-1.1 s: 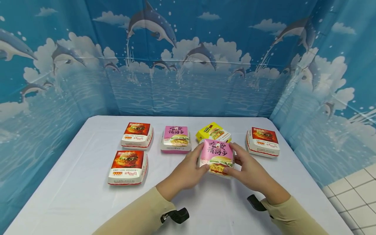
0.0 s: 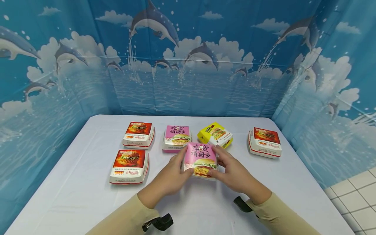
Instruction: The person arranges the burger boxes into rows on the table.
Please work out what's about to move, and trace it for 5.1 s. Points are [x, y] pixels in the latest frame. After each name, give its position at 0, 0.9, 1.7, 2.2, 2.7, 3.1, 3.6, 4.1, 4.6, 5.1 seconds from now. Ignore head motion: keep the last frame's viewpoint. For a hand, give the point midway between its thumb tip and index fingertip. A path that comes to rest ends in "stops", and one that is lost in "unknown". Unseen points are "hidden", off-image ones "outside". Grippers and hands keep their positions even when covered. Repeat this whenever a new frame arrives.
pink burger box: [201, 160] [187, 162] [180, 164] [178, 165] stops
left hand: [196, 156] [183, 158] [176, 161] [175, 162] stops
right hand: [215, 159] [200, 160] [194, 161] [192, 162] stops

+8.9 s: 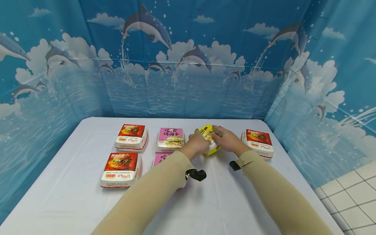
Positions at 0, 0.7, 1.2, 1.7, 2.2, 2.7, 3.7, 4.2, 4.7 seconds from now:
right hand: [218, 130] [217, 133] [217, 134] [217, 134] [218, 135] [219, 135] [219, 139] stops

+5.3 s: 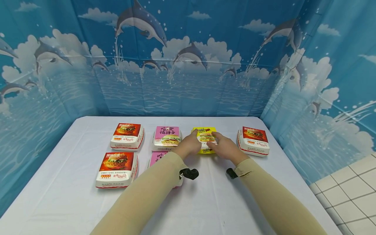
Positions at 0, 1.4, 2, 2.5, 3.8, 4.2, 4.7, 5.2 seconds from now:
left hand: [203, 137] [205, 136] [206, 135] [208, 131] [253, 132] [258, 136] [257, 142] [255, 144]
right hand: [216, 138] [216, 137] [216, 137] [220, 133] [269, 134] [268, 137] [266, 138] [266, 140]

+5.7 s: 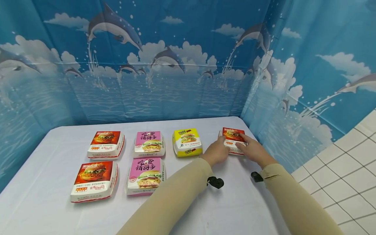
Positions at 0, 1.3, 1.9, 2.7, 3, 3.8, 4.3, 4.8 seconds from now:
red and white burger box: [233, 140] [235, 142] [235, 141] [233, 142] [230, 143] [220, 151] [213, 159] [205, 164]
left hand: [233, 142] [234, 141] [233, 141] [231, 139] [228, 141] [220, 148] [212, 156] [205, 162]
right hand: [243, 139] [245, 141] [245, 140] [243, 141] [240, 143] [232, 150] [223, 157] [215, 162]

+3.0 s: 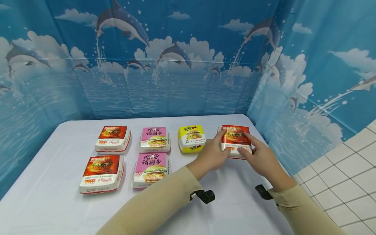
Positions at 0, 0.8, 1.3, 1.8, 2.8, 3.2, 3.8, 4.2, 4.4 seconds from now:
red and white burger box: [236, 141] [226, 149] [218, 156] [210, 161] [202, 165] stops
left hand: [234, 139] [225, 146] [217, 153] [210, 159] [202, 163] stops
right hand: [246, 141] [237, 148] [228, 155] [220, 159] [212, 162] stops

